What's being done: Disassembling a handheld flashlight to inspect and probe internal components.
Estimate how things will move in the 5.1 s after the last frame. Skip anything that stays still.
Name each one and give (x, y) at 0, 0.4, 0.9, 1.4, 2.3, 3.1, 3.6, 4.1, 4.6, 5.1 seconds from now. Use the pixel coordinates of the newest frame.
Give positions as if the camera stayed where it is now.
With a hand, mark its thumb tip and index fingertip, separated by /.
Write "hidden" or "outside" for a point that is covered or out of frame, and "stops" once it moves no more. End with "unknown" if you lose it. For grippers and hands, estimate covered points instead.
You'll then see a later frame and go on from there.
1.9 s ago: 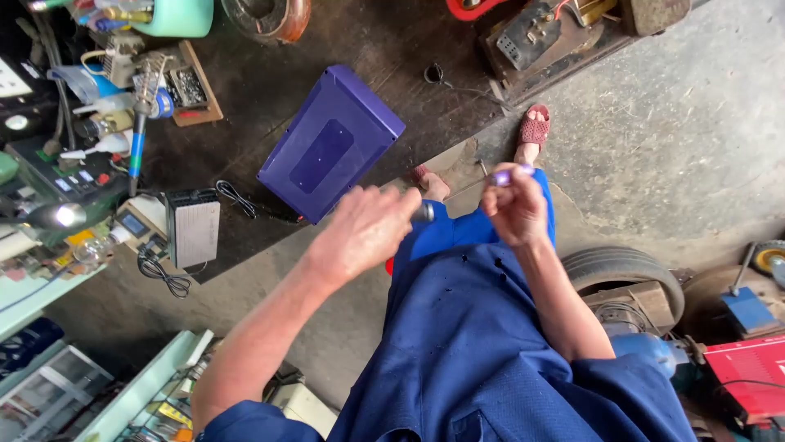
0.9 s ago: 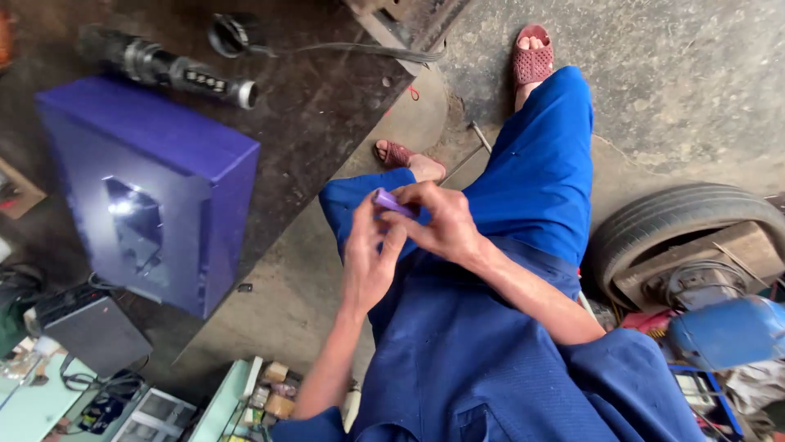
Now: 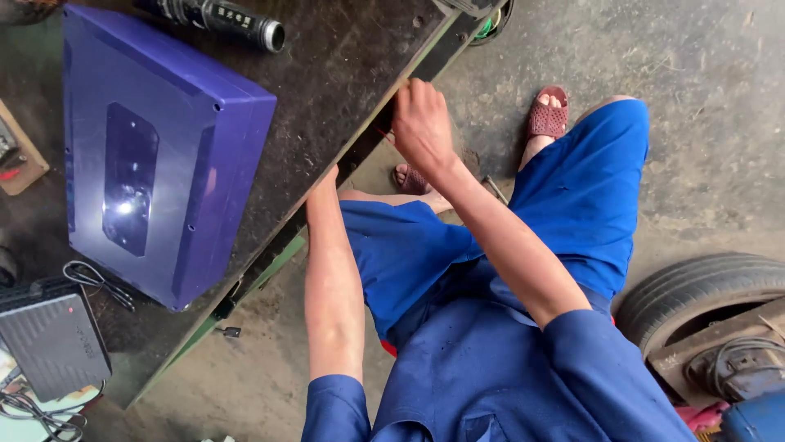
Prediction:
purple cylindrical battery: hidden hidden hidden (356, 189) (402, 236) (406, 268) (386, 243) (392, 233) stops
red multimeter probe: (437, 100) (442, 134) (440, 157) (437, 180) (425, 221) (422, 237) (429, 223) (409, 246) stops
black multimeter probe: (423, 107) (426, 135) (428, 158) (426, 178) (413, 221) (413, 234) (395, 208) (397, 202) (395, 201) (390, 203)
left hand: (332, 139)/(335, 142) (375, 123)/(349, 132) (346, 126)/(345, 137) (347, 176)/(355, 157) (401, 242)/(402, 223) (411, 264)/(407, 245) (379, 234)/(375, 223) (382, 225)/(378, 214) stops
right hand: (403, 104)/(404, 88) (434, 165)/(422, 148) (430, 171)/(417, 167) (429, 190)/(424, 195) (421, 224)/(414, 214) (414, 236)/(408, 226) (429, 230)/(419, 200) (417, 250)/(399, 235) (417, 250)/(398, 234) (411, 250)/(397, 235)

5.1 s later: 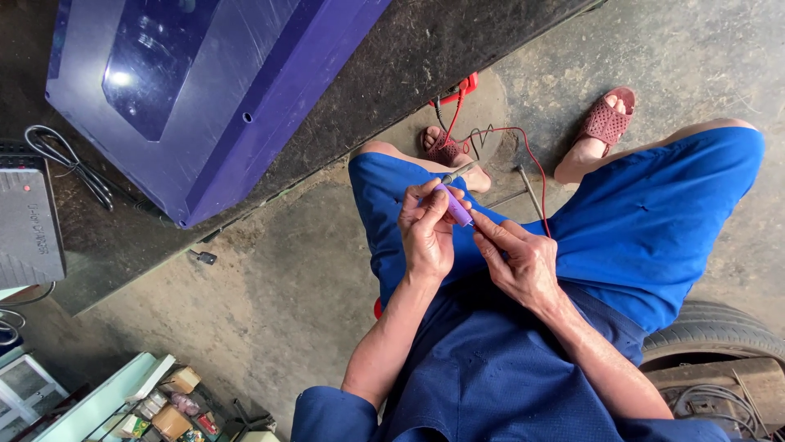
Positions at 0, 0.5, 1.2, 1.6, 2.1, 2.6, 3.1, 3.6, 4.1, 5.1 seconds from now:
purple cylindrical battery: (454, 206) (452, 212) (403, 175) (389, 192) (404, 293) outside outside outside outside hidden
black flashlight body tube: hidden hidden outside outside outside outside outside outside (387, 424) outside
black flashlight head: hidden hidden outside outside outside outside outside hidden (300, 390) outside
red multimeter probe: (476, 227) (470, 235) hidden hidden hidden hidden hidden hidden (531, 18) (531, 18)
black multimeter probe: (456, 174) (459, 175) hidden hidden hidden hidden hidden hidden hidden (550, 42)
left hand: (441, 193)/(436, 183) (441, 197)/(435, 186) (397, 152)/(408, 143) (395, 181)/(393, 168) (412, 327)/(410, 289) outside outside outside outside outside
right hand: (477, 233)/(467, 213) (474, 243)/(464, 223) (481, 93)/(502, 99) (489, 89)/(489, 80) (416, 11)/outside outside outside outside outside outside

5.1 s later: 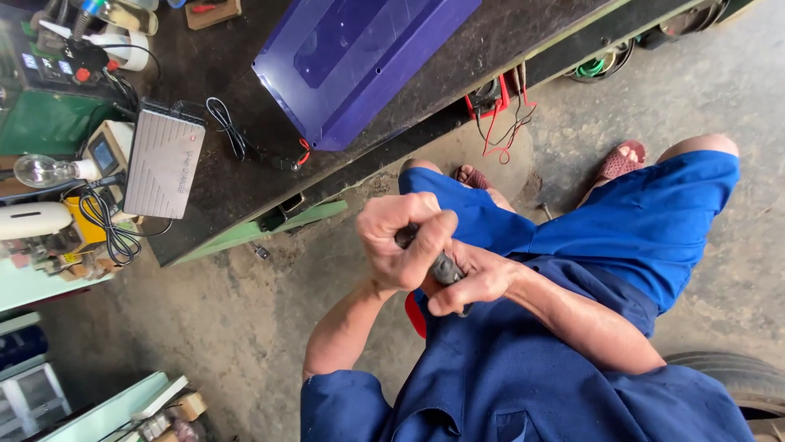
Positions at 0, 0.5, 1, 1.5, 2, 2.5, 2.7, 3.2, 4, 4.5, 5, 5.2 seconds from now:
black flashlight body tube: (444, 268) (453, 250) (460, 210) (462, 193) (474, 192) (473, 204) (480, 203) (480, 200) (483, 199) (479, 205) (481, 201) (481, 196)
black flashlight head: (408, 237) (416, 224) (416, 199) (414, 195) (426, 201) (423, 222) (424, 219) (422, 218) (425, 214) (424, 219) (424, 216) (421, 209)
black tail cap with lanyard: (462, 307) (481, 270) (501, 230) (501, 215) (502, 216) (513, 214) (523, 200) (525, 199) (528, 197) (512, 217) (520, 200) (523, 193)
left hand: (457, 219)/(448, 237) (466, 185)/(449, 220) (412, 149)/(416, 183) (389, 160)/(417, 177) (426, 167)/(437, 181) (467, 216)/(455, 193) (463, 216)/(450, 192) (463, 216)/(447, 193) (465, 213)/(449, 190) (465, 213)/(453, 192) (465, 209)/(452, 189) (461, 204)/(447, 184)
right hand: (436, 316)/(463, 313) (435, 273)/(464, 275) (486, 194)/(454, 230) (500, 173)/(465, 199) (490, 188)/(470, 184) (505, 176)/(472, 185) (492, 210)/(483, 190) (492, 217)/(482, 175) (500, 213)/(485, 171) (496, 197)/(477, 194) (492, 195)/(478, 185) (492, 201)/(489, 185)

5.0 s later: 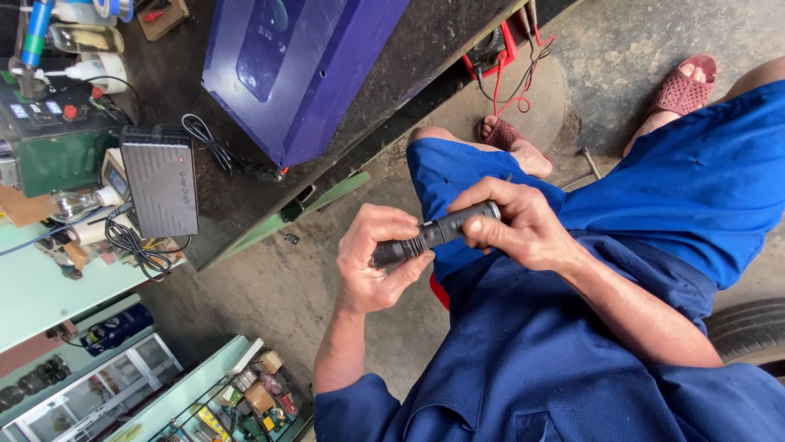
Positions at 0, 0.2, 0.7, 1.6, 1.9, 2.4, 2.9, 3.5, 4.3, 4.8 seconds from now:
black flashlight body tube: (460, 223) (457, 220) (466, 235) (463, 241) (470, 234) (488, 217) (493, 214) (503, 208) (587, 173) (575, 150)
black flashlight head: (395, 250) (388, 247) (411, 261) (410, 256) (411, 254) (407, 242) (404, 242) (394, 228) outside outside
black tail cap with lanyard: (498, 230) (500, 223) (504, 243) (503, 249) (508, 244) (521, 233) (525, 231) (529, 229) (601, 213) (594, 202)
left hand: (432, 250)/(413, 231) (424, 248)/(404, 229) (452, 277)/(431, 250) (417, 292)/(414, 247) (420, 291)/(415, 246) (430, 274)/(412, 236) (420, 276)/(404, 233) (416, 255)/(395, 215) outside outside
right hand: (467, 224)/(453, 208) (466, 233)/(460, 215) (487, 221)/(466, 212) (481, 222)/(455, 217) (488, 215)/(464, 209) (509, 199)/(484, 196) (515, 195)/(488, 192) (524, 184)/(492, 187) (628, 151)/(572, 165) (628, 127)/(549, 149)

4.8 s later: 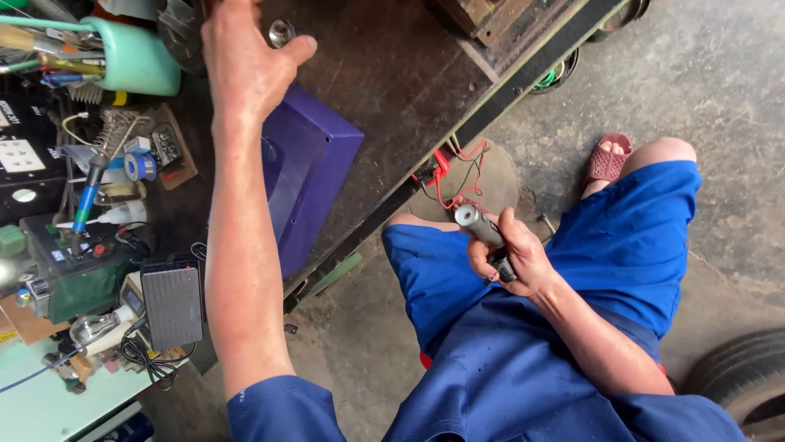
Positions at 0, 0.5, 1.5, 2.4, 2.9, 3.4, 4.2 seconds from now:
black flashlight body tube: (481, 228) (445, 259) (451, 317) (430, 294) (386, 288) (378, 283) (389, 283)
black tail cap with lanyard: (504, 266) (473, 281) hidden hidden (442, 94) (418, 60) (380, 8)
left hand: (300, 40)/(274, 6) (436, 269)/(444, 237) (456, 333)/(427, 309) (437, 304)/(451, 279) (406, 296)/(405, 294) (387, 289)/(379, 279) (398, 286)/(397, 284)
right hand: (512, 208)/(464, 229) (466, 246)/(436, 259) (429, 349)/(471, 346) (429, 332)/(409, 297) (365, 118)/(378, 128) (397, 89)/(398, 95) (326, 73)/(287, 31)

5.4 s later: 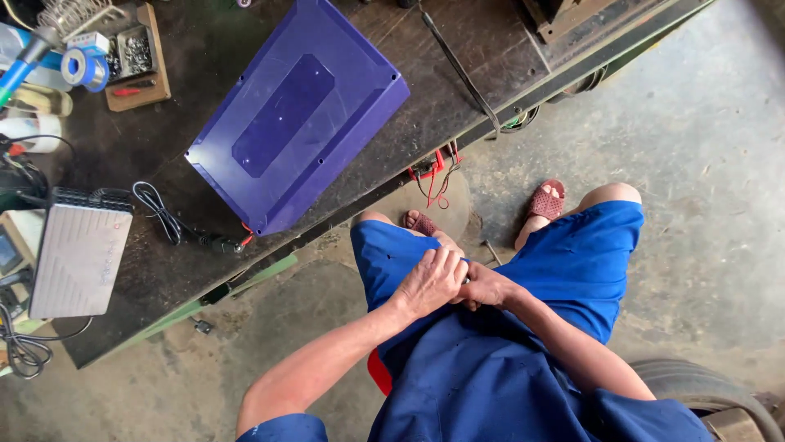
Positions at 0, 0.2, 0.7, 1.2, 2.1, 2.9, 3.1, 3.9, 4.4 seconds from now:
black flashlight body tube: (466, 277) hidden hidden hidden (500, 278) (531, 277) (530, 274) (547, 265) (559, 261)
left hand: (455, 265)/(451, 269) (464, 263)/(465, 270) (499, 261)/(491, 272) (484, 262)/(482, 275) (479, 274)/(484, 266) (546, 286)/(531, 266) (540, 285)/(524, 268) (550, 285)/(532, 261) (553, 282)/(537, 259)
right hand: (448, 300)/(464, 305) (461, 298)/(476, 301) (480, 295)/(488, 291) (473, 293)/(483, 294) (498, 291)/(494, 271) (546, 291)/(538, 257) (547, 288)/(539, 254) (569, 261)/(568, 268) (586, 261)/(583, 270)

